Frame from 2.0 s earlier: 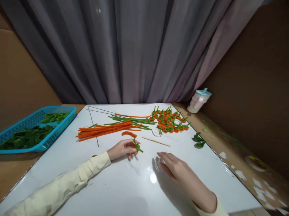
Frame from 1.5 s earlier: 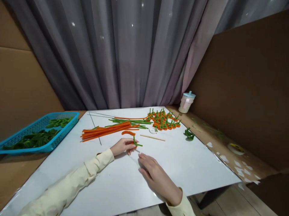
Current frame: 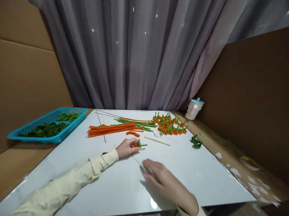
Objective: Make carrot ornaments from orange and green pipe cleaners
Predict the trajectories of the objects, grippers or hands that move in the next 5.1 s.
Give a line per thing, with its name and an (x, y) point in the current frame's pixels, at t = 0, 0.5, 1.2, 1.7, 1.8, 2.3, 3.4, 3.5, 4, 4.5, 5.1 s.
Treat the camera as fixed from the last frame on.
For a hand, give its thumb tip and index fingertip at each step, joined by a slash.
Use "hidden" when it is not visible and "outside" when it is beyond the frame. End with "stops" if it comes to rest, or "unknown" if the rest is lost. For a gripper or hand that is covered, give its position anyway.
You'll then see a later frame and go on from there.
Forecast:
left hand: (142, 149)/(140, 147) (139, 148)/(139, 147) (141, 142)/(141, 137) (139, 144)/(141, 139) (139, 143)/(140, 137) (140, 141)/(142, 138) (139, 148)/(143, 142) (139, 148)/(142, 143) (140, 149)/(141, 145) (140, 148)/(141, 145) (141, 141)/(141, 140)
right hand: (146, 173)/(141, 161) (141, 142)/(142, 146) (145, 141)/(143, 144) (144, 141)/(141, 140) (145, 140)/(142, 140) (143, 144)/(142, 145) (141, 146)/(143, 148) (140, 146)/(143, 148) (142, 148)/(142, 149) (144, 149)/(143, 148) (141, 145)/(142, 141)

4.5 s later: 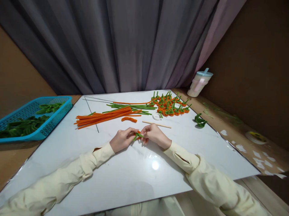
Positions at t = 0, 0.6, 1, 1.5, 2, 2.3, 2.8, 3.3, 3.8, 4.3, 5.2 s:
orange and green pipe-cleaner carrot: (138, 136) (136, 132) (136, 130) (136, 132) (136, 131) (135, 132) (136, 131) (135, 126) (137, 128) (137, 129) (137, 133)
thin wooden stick: (157, 125) (157, 125) (157, 125) (157, 125) (157, 125) (157, 125) (156, 122) (156, 134) (150, 136) stops
left hand: (138, 137)/(139, 133) (138, 129)/(139, 126) (138, 128)/(137, 128) (138, 129)/(138, 129) (137, 127)/(137, 127) (137, 126)/(138, 131) (136, 127)/(138, 126) (136, 128)/(135, 122) (137, 129)/(139, 124) (138, 130)/(140, 126) (138, 131)/(142, 133)
right hand: (142, 136)/(142, 136) (139, 133)/(140, 128) (136, 132)/(137, 132) (140, 128)/(140, 131) (141, 129)/(139, 131) (142, 131)/(139, 132) (153, 123)/(151, 123) (151, 132)/(146, 132) (142, 132)/(138, 137) (141, 131)/(140, 139) (143, 134)/(135, 130)

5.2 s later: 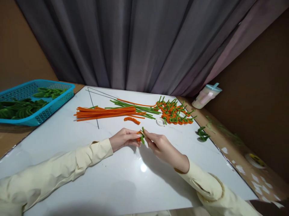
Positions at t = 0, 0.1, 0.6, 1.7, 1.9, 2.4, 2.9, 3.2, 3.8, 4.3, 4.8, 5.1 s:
orange and green pipe-cleaner carrot: (141, 137) (140, 138) (139, 139) (139, 137) (139, 137) (140, 135) (139, 133) (138, 134) (138, 140) (139, 143) stops
thin wooden stick: (153, 143) (153, 144) hidden hidden hidden (155, 144) (160, 149) (156, 137) (160, 133) stops
left hand: (142, 136)/(145, 138) (142, 136)/(144, 139) (140, 137)/(141, 141) (139, 137)/(143, 138) (139, 137)/(143, 137) (142, 136)/(143, 139) (140, 132)/(142, 134) (137, 131)/(143, 133) (137, 137)/(140, 141) (137, 141)/(140, 142) (141, 134)/(140, 136) (142, 136)/(138, 140)
right hand: (147, 139)/(138, 134) (148, 141)/(137, 133) (150, 144)/(138, 135) (152, 144)/(137, 132) (148, 140)/(138, 134) (146, 138)/(144, 146) (151, 140)/(147, 135) (155, 137)/(153, 138) (148, 142)/(141, 138) (151, 143)/(142, 142) (153, 142)/(144, 141) (153, 143)/(144, 142)

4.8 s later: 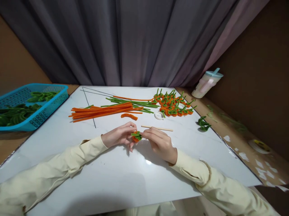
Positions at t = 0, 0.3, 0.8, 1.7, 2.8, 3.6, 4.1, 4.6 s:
orange and green pipe-cleaner carrot: (136, 137) (137, 138) (148, 151) (138, 138) (139, 143) (139, 140) (141, 144) (143, 142)
left hand: (137, 129)/(137, 131) (138, 131)/(134, 136) (137, 138)/(140, 135) (143, 132)/(143, 139) (144, 140)/(145, 137) (139, 138)/(143, 131) (144, 135)/(141, 136) (144, 134)/(141, 141)
right hand: (149, 136)/(140, 137) (150, 137)/(140, 138) (155, 135)/(144, 135) (145, 137)/(143, 138) (149, 142)/(146, 146) (146, 137)/(147, 142) (152, 142)/(150, 145) (148, 140)/(150, 143)

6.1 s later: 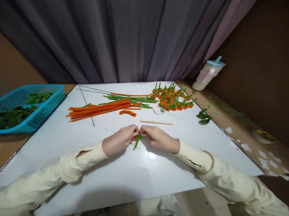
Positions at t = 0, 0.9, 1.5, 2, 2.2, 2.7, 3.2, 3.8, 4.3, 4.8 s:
orange and green pipe-cleaner carrot: (138, 137) (138, 136) (139, 135) (140, 134) (139, 134) (138, 132) (138, 130) (138, 135) stops
left hand: (137, 132)/(138, 137) (137, 130)/(138, 133) (143, 127)/(139, 129) (144, 129)/(139, 129) (143, 129)/(137, 130) (141, 126)/(141, 126) (140, 126)/(140, 125) (140, 130)/(140, 129) stops
right hand: (148, 136)/(143, 138) (147, 132)/(146, 135) (145, 131)/(146, 134) (146, 132)/(146, 135) (144, 130)/(146, 135) (142, 129)/(145, 135) (138, 132)/(140, 139) (139, 133)/(142, 138) stops

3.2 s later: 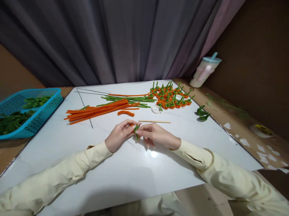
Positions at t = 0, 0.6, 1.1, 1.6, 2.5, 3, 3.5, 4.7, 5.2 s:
orange and green pipe-cleaner carrot: (136, 130) (136, 135) (136, 134) (134, 135) (135, 137) (135, 137) (134, 139) (135, 141) (135, 142)
left hand: (137, 126)/(138, 125) (138, 129)/(138, 129) (137, 129)/(138, 130) (137, 129)/(136, 130) (134, 135)/(136, 132) (135, 132)/(136, 132) (134, 139)/(137, 136) (136, 139)/(137, 135) (137, 141)/(136, 137)
right hand: (136, 132)/(138, 138) (137, 133)/(140, 138) (139, 135)/(142, 137) (137, 134)/(141, 136) (139, 138)/(142, 138) (138, 139)/(140, 138) (138, 140)/(140, 139) (141, 141)/(140, 141) (141, 143)/(140, 142)

